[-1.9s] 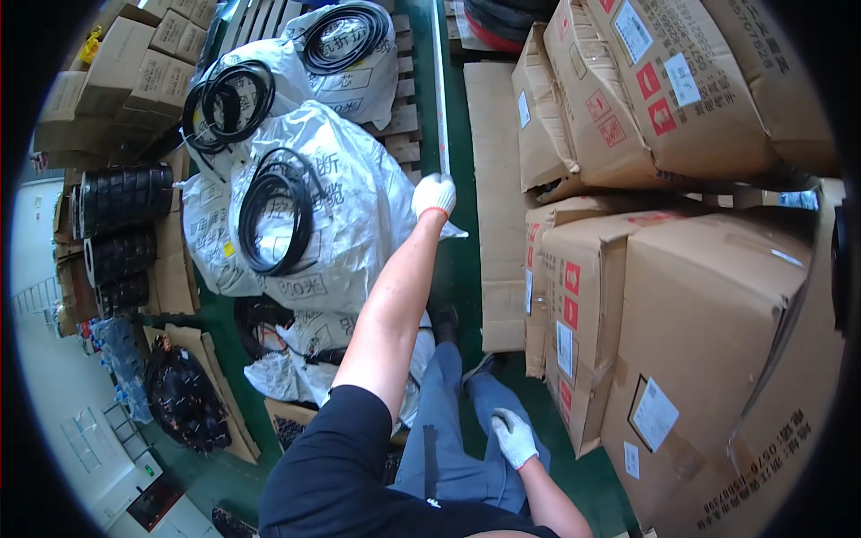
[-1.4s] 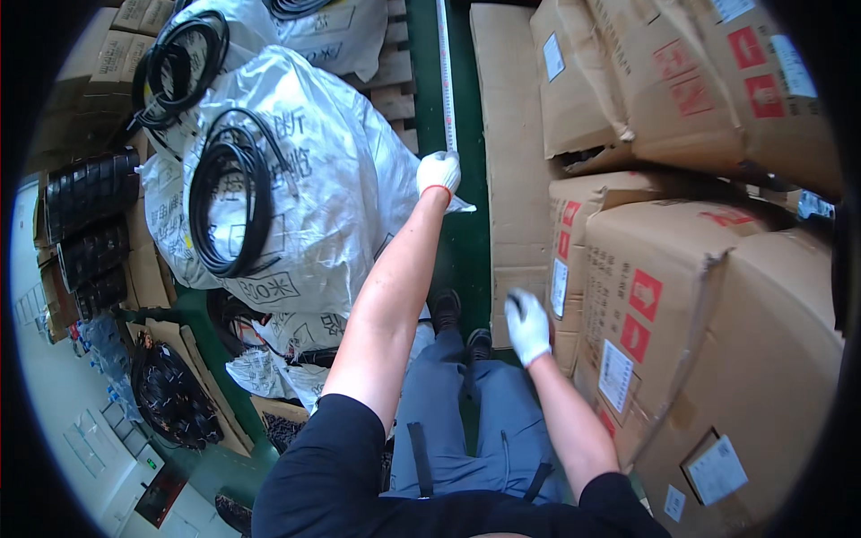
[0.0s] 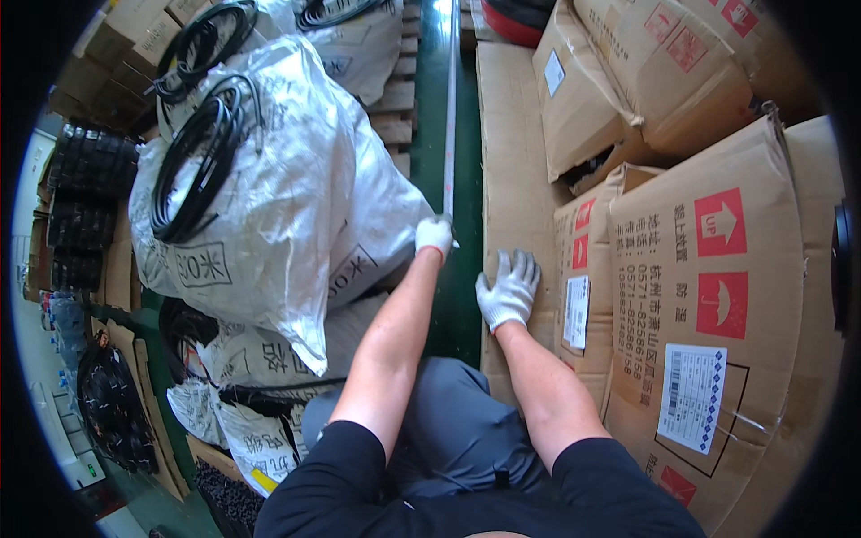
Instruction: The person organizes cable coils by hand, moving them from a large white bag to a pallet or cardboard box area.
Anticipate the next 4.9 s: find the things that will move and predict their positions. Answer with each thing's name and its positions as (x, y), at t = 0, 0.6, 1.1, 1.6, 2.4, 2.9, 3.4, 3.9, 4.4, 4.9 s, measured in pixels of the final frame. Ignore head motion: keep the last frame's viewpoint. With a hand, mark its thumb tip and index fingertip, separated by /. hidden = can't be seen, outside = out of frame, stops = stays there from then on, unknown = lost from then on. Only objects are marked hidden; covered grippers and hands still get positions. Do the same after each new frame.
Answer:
metal measuring tape: (451, 114) (437, 171) (451, 167) (451, 128) (450, 182) (463, 197) (457, 202) (459, 210) stops
left hand: (446, 215)/(452, 227) (452, 214)/(457, 218) (477, 214)/(481, 218) (474, 219)/(476, 222) (450, 230)/(448, 231) (461, 236)/(453, 239) (453, 235)/(444, 239) (456, 235)/(447, 239) (460, 236)/(452, 241) (464, 236)/(455, 239)

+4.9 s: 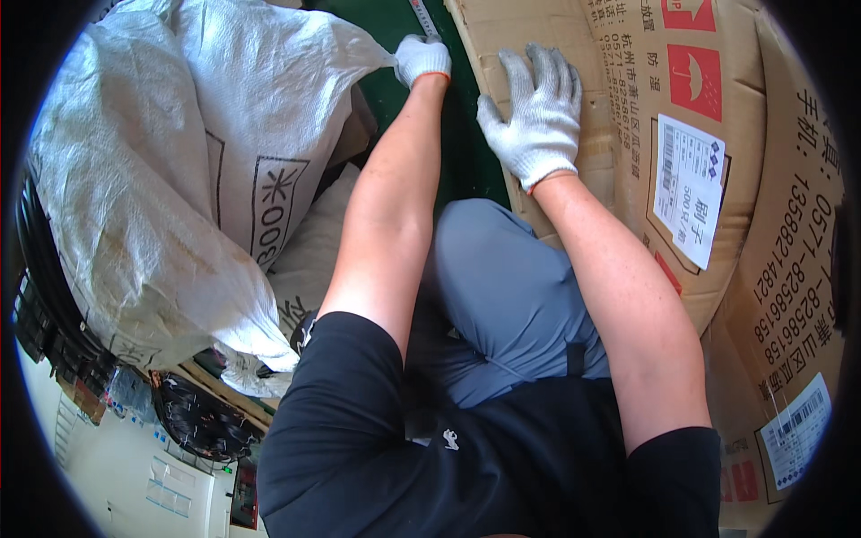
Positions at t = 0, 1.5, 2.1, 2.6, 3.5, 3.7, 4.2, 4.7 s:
metal measuring tape: (424, 17) outside outside outside outside stops
white woven sack: (278, 105) (278, 105) (278, 105) (278, 105) (278, 105) (278, 105) (257, 83) (262, 105)
left hand: (432, 41)/(421, 48) (407, 49)/(401, 53) (403, 51)/(397, 53) (407, 51)/(402, 54) (410, 82)/(402, 80) (443, 101)/(439, 90) (334, 70)/(318, 60) (307, 77)/(301, 46)

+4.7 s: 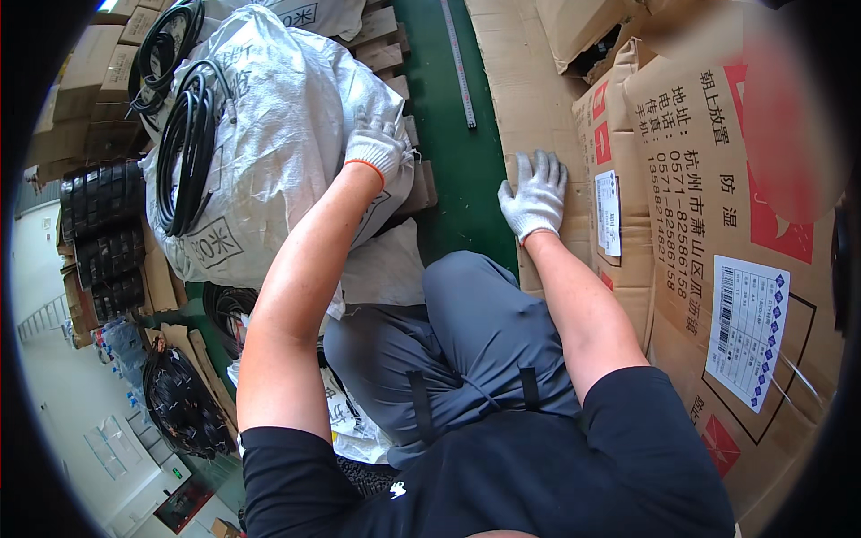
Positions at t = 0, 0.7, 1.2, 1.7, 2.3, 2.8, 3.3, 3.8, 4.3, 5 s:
metal measuring tape: (459, 65) (459, 65) (459, 65) (459, 65) (471, 89) (470, 97) (472, 103) (463, 64) (443, 25) (442, 21)
white woven sack: (374, 148) (377, 140) (373, 128) stops
left hand: (401, 145)/(401, 124) (465, 167)/(458, 160) (478, 161)/(456, 160) (456, 124)/(438, 131) (480, 144)/(472, 149) (476, 140)/(466, 146) (476, 139)/(467, 145) (476, 140)/(467, 143) (479, 142)/(472, 150) (480, 143)/(474, 150)

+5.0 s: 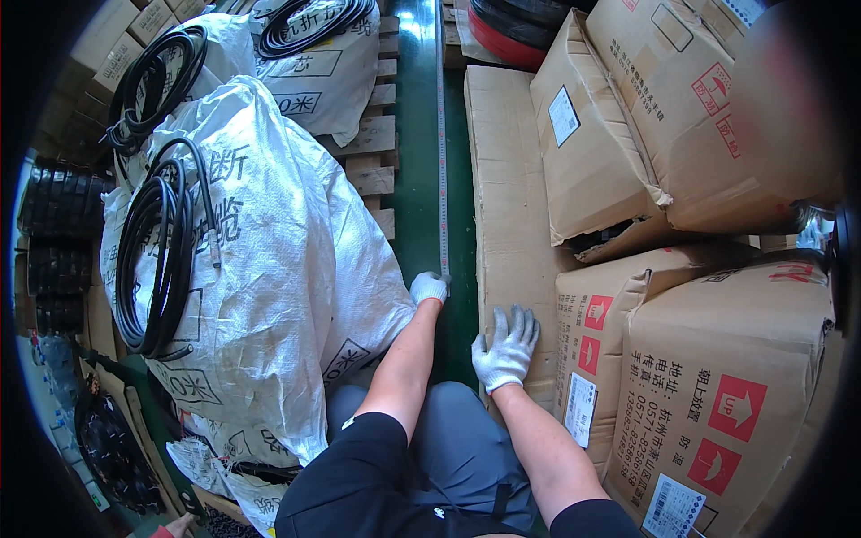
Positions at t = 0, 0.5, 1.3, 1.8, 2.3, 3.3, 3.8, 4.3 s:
metal measuring tape: (443, 155) (442, 155) (441, 158) (438, 212) (445, 216) hidden hidden hidden
left hand: (447, 277)/(438, 281) (447, 277)/(439, 282) (448, 278)/(439, 282) (447, 274)/(436, 277) (446, 275)/(435, 279) (451, 301)/(440, 310) (462, 330)/(440, 321) (288, 364)/(288, 315)

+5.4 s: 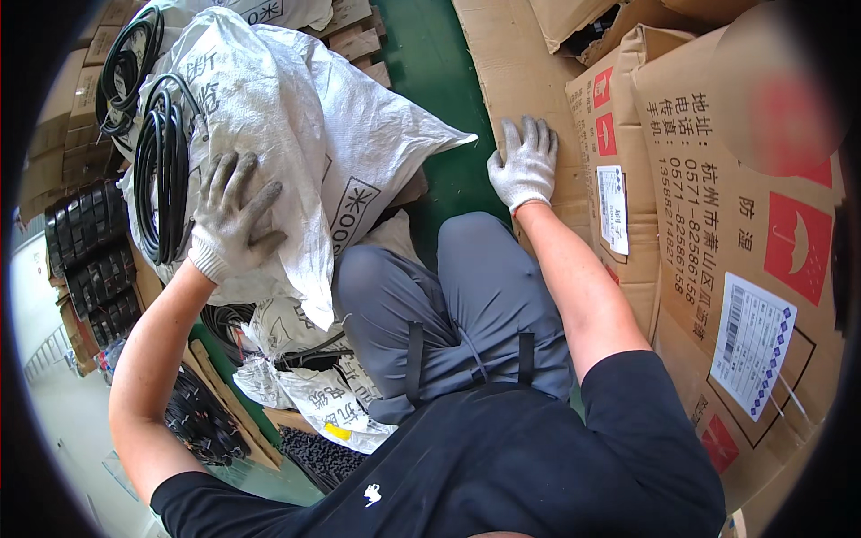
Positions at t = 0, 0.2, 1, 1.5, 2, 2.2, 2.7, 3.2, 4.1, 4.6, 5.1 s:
white woven sack: (373, 145) (373, 145) (359, 152) (356, 140) (361, 138) (348, 135) (359, 129) (356, 137) stops
left hand: (269, 232)/(272, 185) (267, 231)/(271, 185) (272, 228)/(273, 185) (284, 225)/(280, 180) (286, 226)/(285, 183) (284, 224)/(283, 180) (285, 222)/(285, 180) (290, 217)/(290, 174) (281, 222)/(281, 182) stops
right hand: (499, 151)/(507, 121) (479, 151)/(487, 121) (374, 143)/(381, 153) (381, 140)/(410, 130) (387, 135)/(389, 136) (383, 136)/(389, 142) (389, 138)/(392, 139) (441, 113)/(471, 89) (500, 146)/(525, 120) stops

